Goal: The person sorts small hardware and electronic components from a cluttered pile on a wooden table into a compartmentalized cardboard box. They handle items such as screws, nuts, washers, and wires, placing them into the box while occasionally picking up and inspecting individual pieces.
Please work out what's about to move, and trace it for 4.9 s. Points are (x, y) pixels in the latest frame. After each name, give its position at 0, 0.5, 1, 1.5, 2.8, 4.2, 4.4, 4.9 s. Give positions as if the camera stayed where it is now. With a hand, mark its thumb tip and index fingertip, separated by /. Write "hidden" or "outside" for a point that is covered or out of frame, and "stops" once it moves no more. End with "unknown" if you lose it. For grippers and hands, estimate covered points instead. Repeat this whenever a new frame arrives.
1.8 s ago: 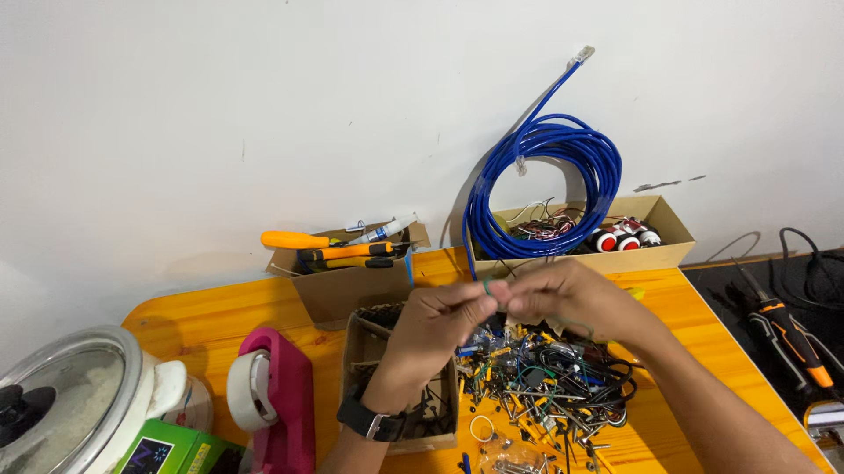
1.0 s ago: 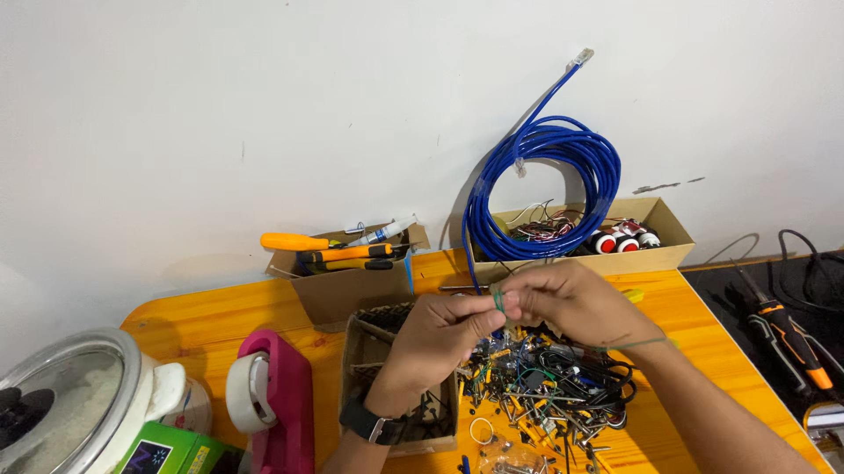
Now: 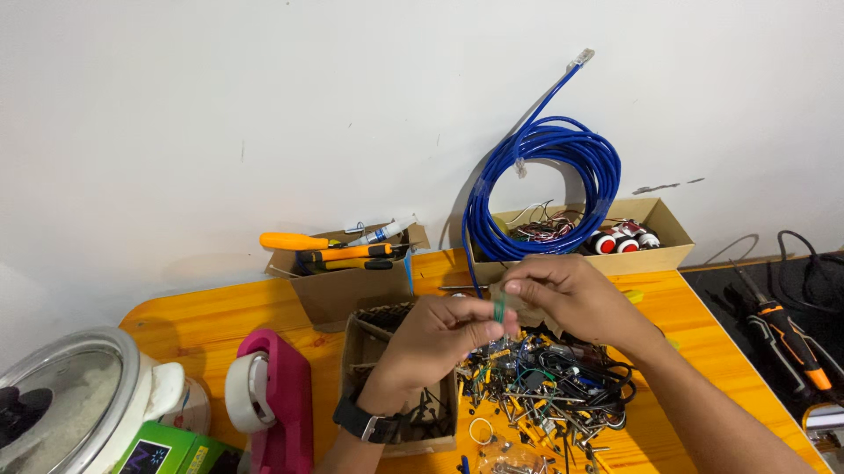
green wire: (500, 309) (491, 291) (495, 303) (481, 285) (494, 294) (545, 224) (539, 223) (522, 231)
left hand: (502, 326)/(514, 316) (495, 313)/(493, 293) (497, 316)/(510, 309) (481, 299)/(493, 293) (490, 300)/(495, 294) (493, 307)/(495, 307) stops
right hand: (510, 287)/(505, 294) (505, 304)/(505, 302) (509, 293)/(504, 296) (500, 305)/(489, 287) (510, 277)/(506, 269) (554, 235)/(555, 235) (548, 231)/(553, 218) (540, 230)/(535, 220)

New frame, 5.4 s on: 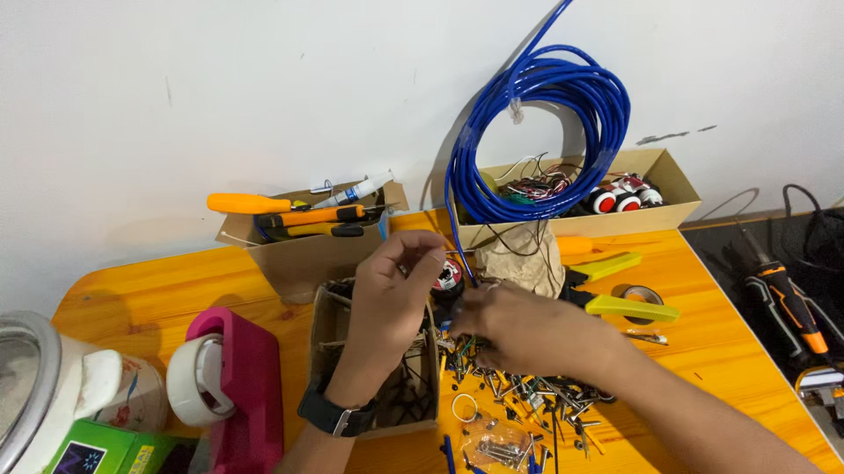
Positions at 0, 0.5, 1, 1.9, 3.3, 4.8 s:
green wire: hidden (496, 275) (605, 286) (511, 276) (520, 241) (512, 271)
left hand: (439, 254)/(444, 248) (481, 268)/(490, 281) (575, 296)/(580, 297) (458, 274)/(455, 270) (514, 252)/(512, 226) (503, 283)/(502, 269)
right hand: (480, 362)/(451, 337) (501, 289)/(519, 277) (632, 303)/(637, 286) (596, 289)/(578, 264) (532, 264)/(526, 268) (524, 276)/(513, 290)

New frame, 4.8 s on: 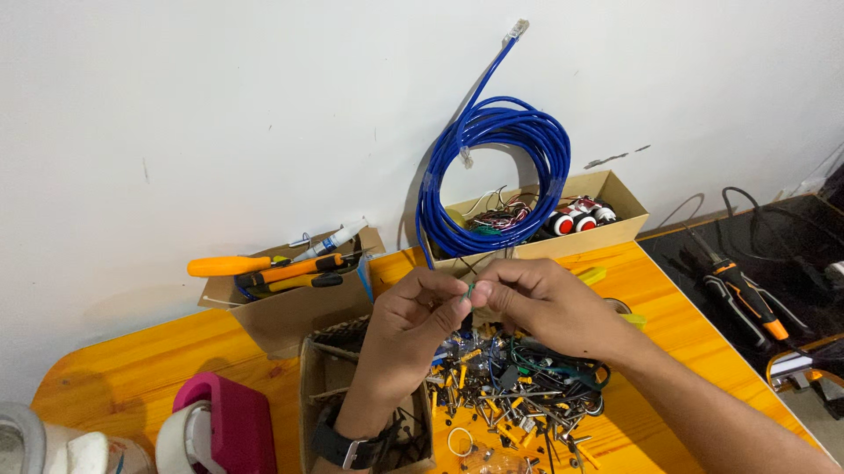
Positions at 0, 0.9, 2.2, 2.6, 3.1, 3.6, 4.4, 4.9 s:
green wire: (471, 290) (457, 316) (469, 298) (447, 279) (478, 303) (460, 285) (453, 277) (432, 279)
left hand: (464, 302)/(462, 289) (452, 291)/(457, 283) (468, 308)/(459, 282) (442, 291)/(427, 276) (479, 322)/(463, 303) (463, 295)/(449, 280) (447, 290)/(444, 276) (426, 284)/(425, 265)
right hand: (481, 292)/(475, 307) (489, 353)/(492, 365) (491, 281)/(490, 287) (471, 333)/(479, 328) (489, 293)/(487, 288) (484, 321)/(480, 310) (479, 277)/(468, 279) (439, 271)/(437, 266)

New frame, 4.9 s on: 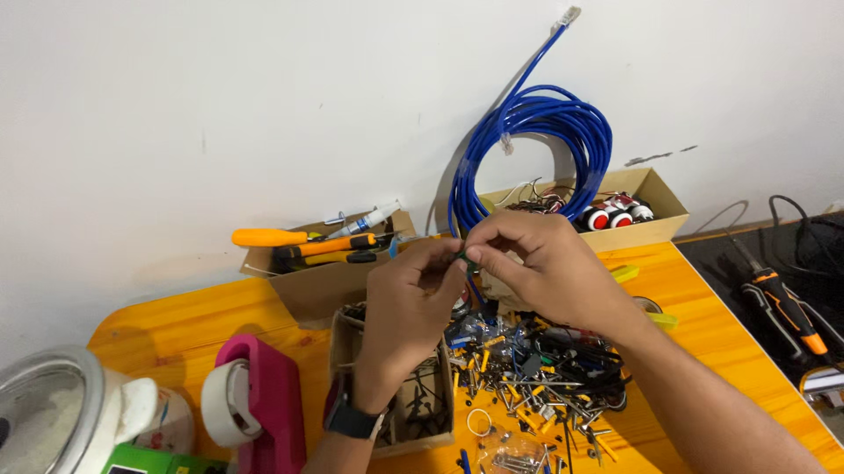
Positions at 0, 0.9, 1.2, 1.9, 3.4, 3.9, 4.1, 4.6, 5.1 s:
green wire: (467, 261) (476, 284) (471, 281) (457, 253) (493, 200) stops
left hand: (460, 266)/(459, 248) (460, 281)/(470, 274) (457, 277)/(459, 267) (449, 250)/(451, 238) (435, 251)/(438, 245) (422, 259)/(423, 249) (407, 271)/(407, 262) (438, 323)/(434, 310) (408, 356)/(409, 346)
right hand: (474, 253)/(471, 249) (489, 268)/(475, 261) (479, 258)/(473, 248) (478, 274)/(453, 255) (476, 306)/(470, 304) (480, 350)/(473, 347) (478, 342)/(475, 340) (454, 315)/(452, 306) (474, 346)/(462, 343)

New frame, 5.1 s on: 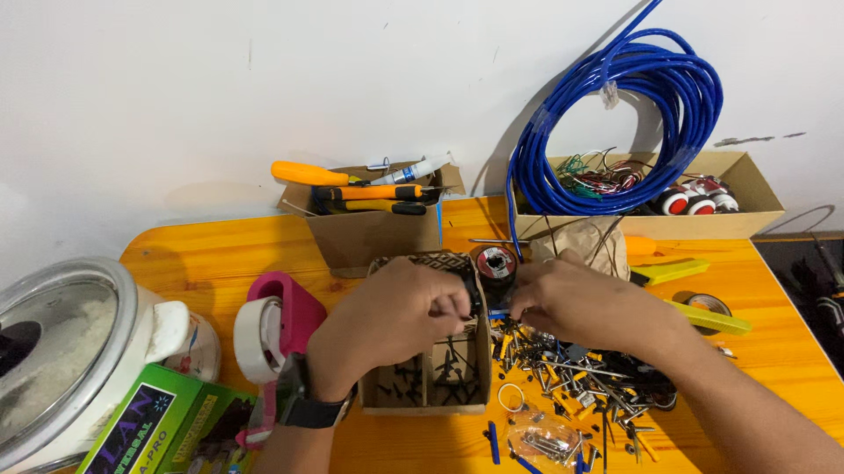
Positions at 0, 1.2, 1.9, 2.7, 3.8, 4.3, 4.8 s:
left hand: (456, 326)/(458, 316) (502, 300)/(495, 296) (456, 337)/(454, 333) (499, 318)/(494, 291) (436, 349)/(434, 363) (479, 325)/(474, 314) (489, 318)/(479, 312)
right hand: (525, 327)/(511, 321) (515, 292)/(511, 282) (522, 330)/(508, 330) (517, 306)/(516, 298) (554, 305)/(564, 306) (555, 344)/(532, 346) (556, 346)/(552, 345)

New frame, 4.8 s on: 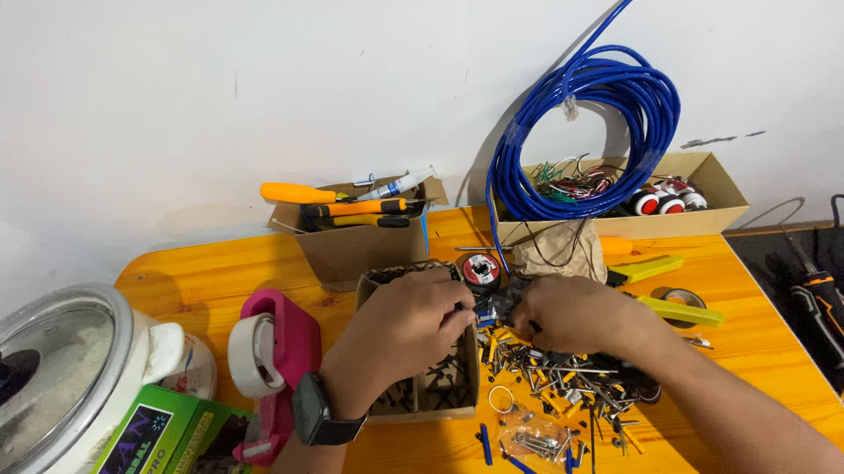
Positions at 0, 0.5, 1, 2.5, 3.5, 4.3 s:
left hand: (470, 318)/(461, 313) (496, 324)/(479, 317) (448, 370)/(429, 365) (425, 341)/(419, 352) (485, 334)/(470, 327) (383, 327)/(382, 332)
right hand: (539, 342)/(535, 342) (497, 304)/(491, 291) (528, 347)/(528, 346) (518, 329)/(517, 328) (499, 330)/(487, 325) (505, 336)/(487, 328)

